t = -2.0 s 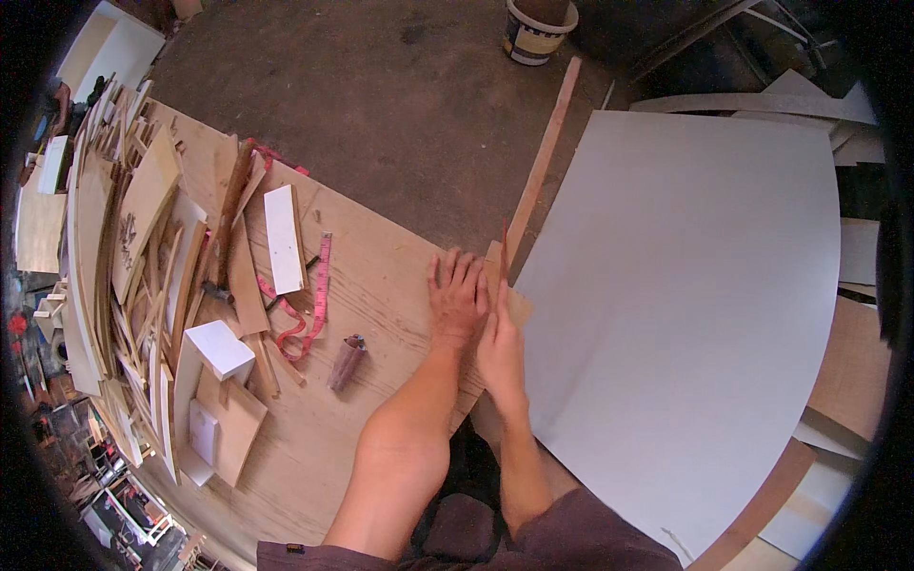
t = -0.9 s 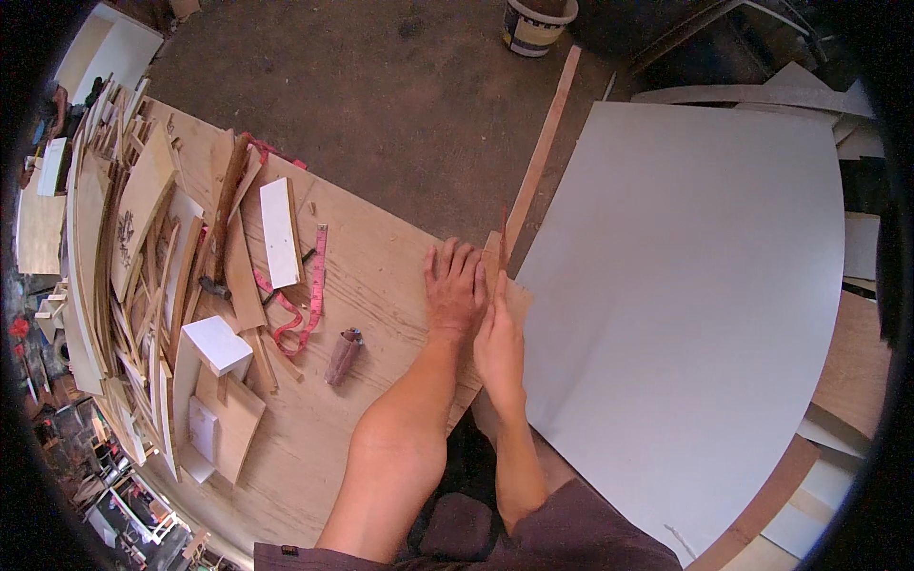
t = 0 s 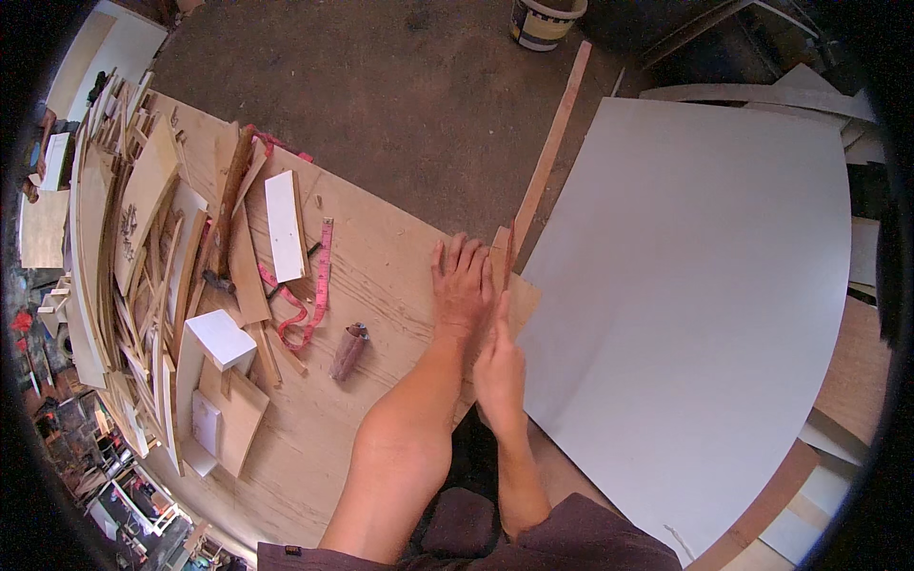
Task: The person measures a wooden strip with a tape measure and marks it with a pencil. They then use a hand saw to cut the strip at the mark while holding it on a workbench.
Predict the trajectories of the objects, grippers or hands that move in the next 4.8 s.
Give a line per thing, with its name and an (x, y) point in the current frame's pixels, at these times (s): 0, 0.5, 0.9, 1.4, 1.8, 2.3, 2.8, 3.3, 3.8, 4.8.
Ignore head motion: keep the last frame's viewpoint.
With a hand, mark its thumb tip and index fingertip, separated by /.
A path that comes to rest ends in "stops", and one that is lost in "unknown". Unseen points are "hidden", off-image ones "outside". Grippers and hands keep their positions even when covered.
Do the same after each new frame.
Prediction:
thin reddish hand saw: (508, 263) (509, 255) (509, 259) (511, 234) (514, 250) (507, 226) (514, 217) (507, 252) (510, 248) (511, 222)
right hand: (491, 331)/(504, 303) (504, 324)/(515, 283) (501, 316)/(512, 285) (503, 292)/(512, 256) (503, 308)/(516, 268) (499, 270)/(509, 232) (499, 272)/(516, 233) (485, 310)/(507, 269) (495, 306)/(513, 267) (498, 283)/(511, 249)

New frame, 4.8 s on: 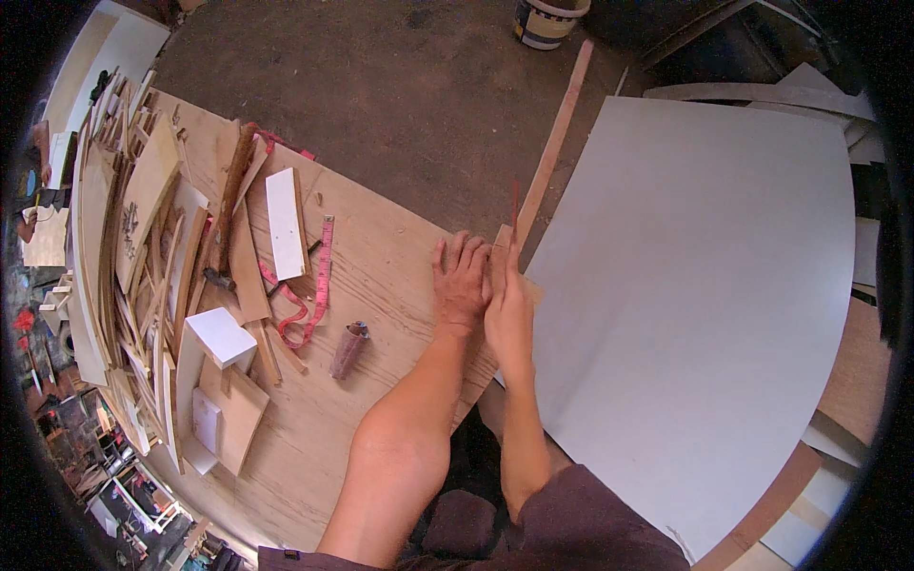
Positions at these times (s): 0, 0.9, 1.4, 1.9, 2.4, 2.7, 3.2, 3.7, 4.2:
thin reddish hand saw: (514, 220) (513, 247) (510, 242) (513, 210) (517, 210) (511, 238) (516, 229) (514, 222) (519, 207)
right hand: (501, 282)/(515, 247) (493, 300)/(513, 256) (495, 296)/(515, 254) (493, 278)/(518, 238) (499, 277)/(517, 232) (498, 297)/(516, 254) (500, 289)/(523, 245) (499, 287)/(520, 243) (498, 272)/(517, 232)

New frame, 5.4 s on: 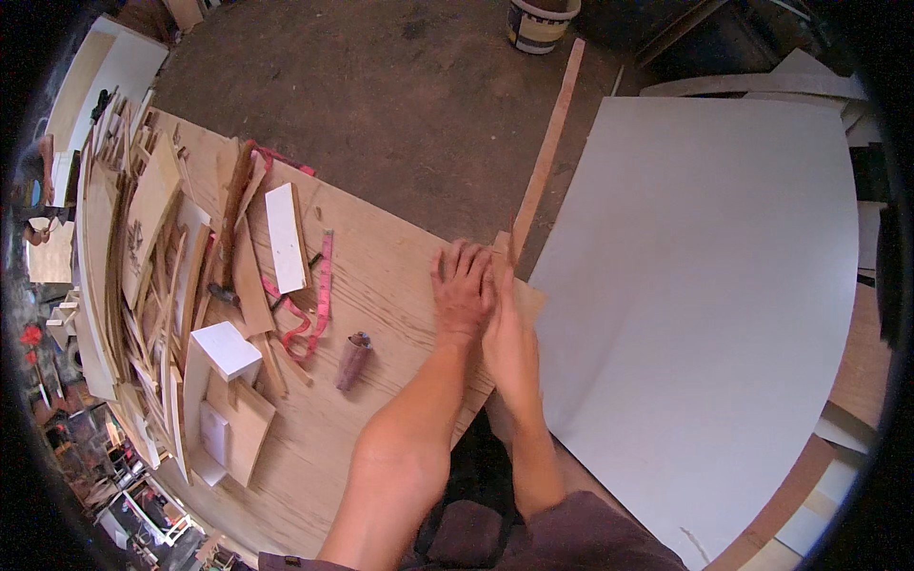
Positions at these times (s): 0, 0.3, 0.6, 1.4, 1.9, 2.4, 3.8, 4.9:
thin reddish hand saw: (511, 246) (506, 262) (512, 220) (509, 217) (514, 220) (510, 247) (507, 262) (511, 240)
right hand: (499, 304)/(513, 263) (490, 320)/(512, 275) (498, 277)/(512, 241) (495, 288)/(512, 244) (496, 287)/(513, 240) (493, 293)/(516, 252) (491, 323)/(511, 289) (498, 298)/(514, 264)

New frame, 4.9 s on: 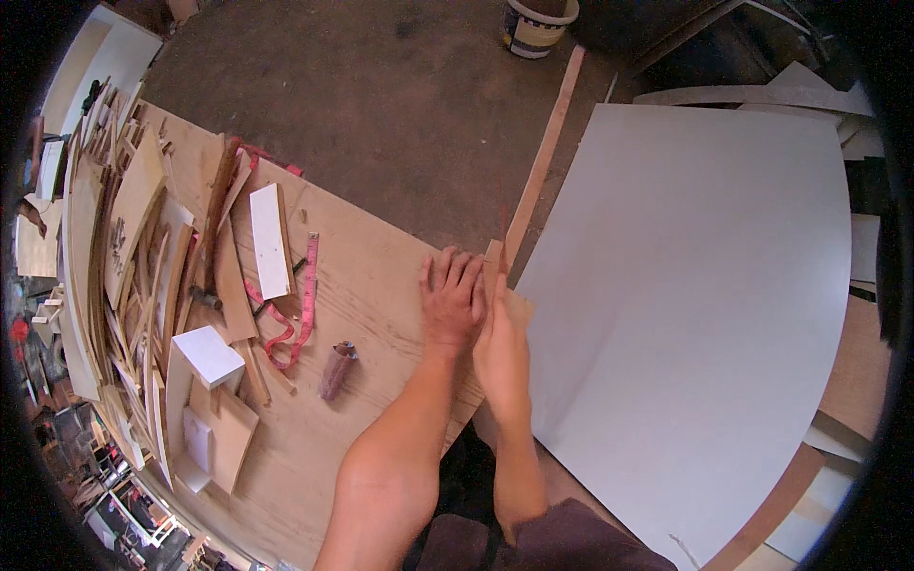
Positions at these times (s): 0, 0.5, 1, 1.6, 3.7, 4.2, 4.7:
thin reddish hand saw: (503, 248) (498, 267) (500, 268) (505, 235) (500, 262) (502, 261) (558, 197)
right hand: (488, 309)/(505, 273) (488, 332)/(505, 293) (487, 337)/(508, 295) (489, 289)/(504, 253) (485, 321)/(508, 284) (497, 331)/(510, 293) (565, 290)/(566, 251)

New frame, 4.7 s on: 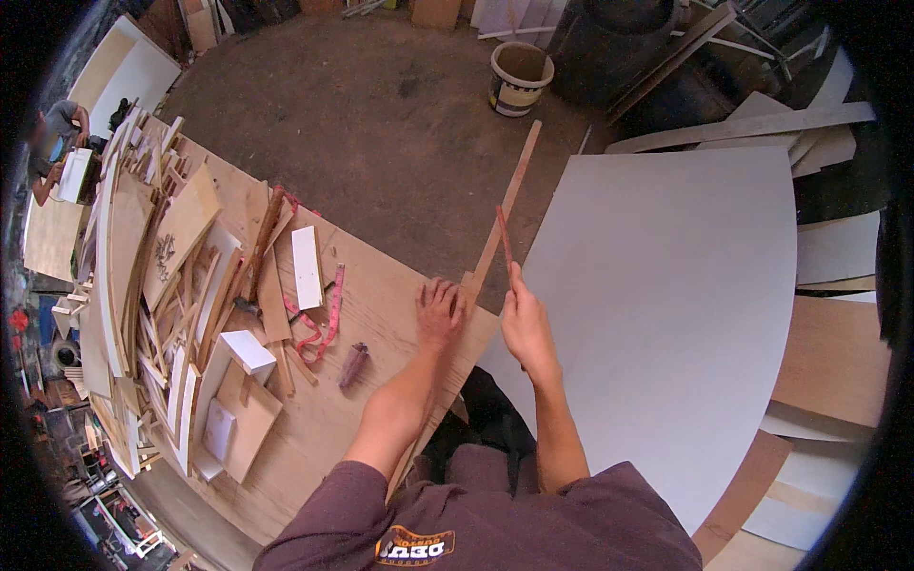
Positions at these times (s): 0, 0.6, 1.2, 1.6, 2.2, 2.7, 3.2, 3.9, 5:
thin reddish hand saw: (506, 240) (522, 255) (502, 256) (491, 284) (487, 293) (476, 297) (492, 293) (488, 297) (482, 304)
long wooden strip: (486, 260) (481, 264) (468, 269) (464, 269) (481, 275) stops
left hand: (462, 300)/(455, 286) (468, 318)/(458, 295) (446, 310)/(440, 299) (452, 323)/(441, 306) (457, 318)/(454, 300) (457, 323)/(455, 302) (457, 328)/(458, 307) stops
right hand: (510, 298)/(513, 275) (518, 290)/(527, 269) (499, 286)/(508, 267) (489, 303)/(493, 291) (479, 308)/(476, 304) (466, 309)/(471, 312) (483, 312)/(488, 310) (477, 325)/(484, 323) (474, 320)/(479, 319)

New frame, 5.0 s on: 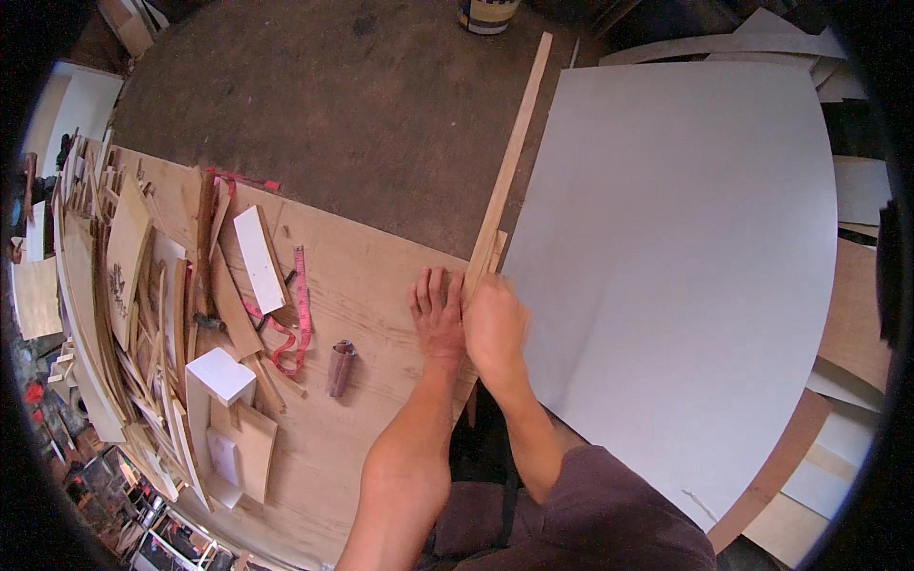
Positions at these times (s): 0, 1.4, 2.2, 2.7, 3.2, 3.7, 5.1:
thin reddish hand saw: (488, 268) (495, 243) (493, 219) (497, 264) (495, 262) (490, 269) (502, 248)
right hand: (482, 292)/(488, 288) (503, 274)/(503, 246) (504, 252)/(503, 245) (489, 323)/(505, 285) (478, 288)/(493, 269) (468, 300)/(500, 267) (473, 295)/(500, 262)

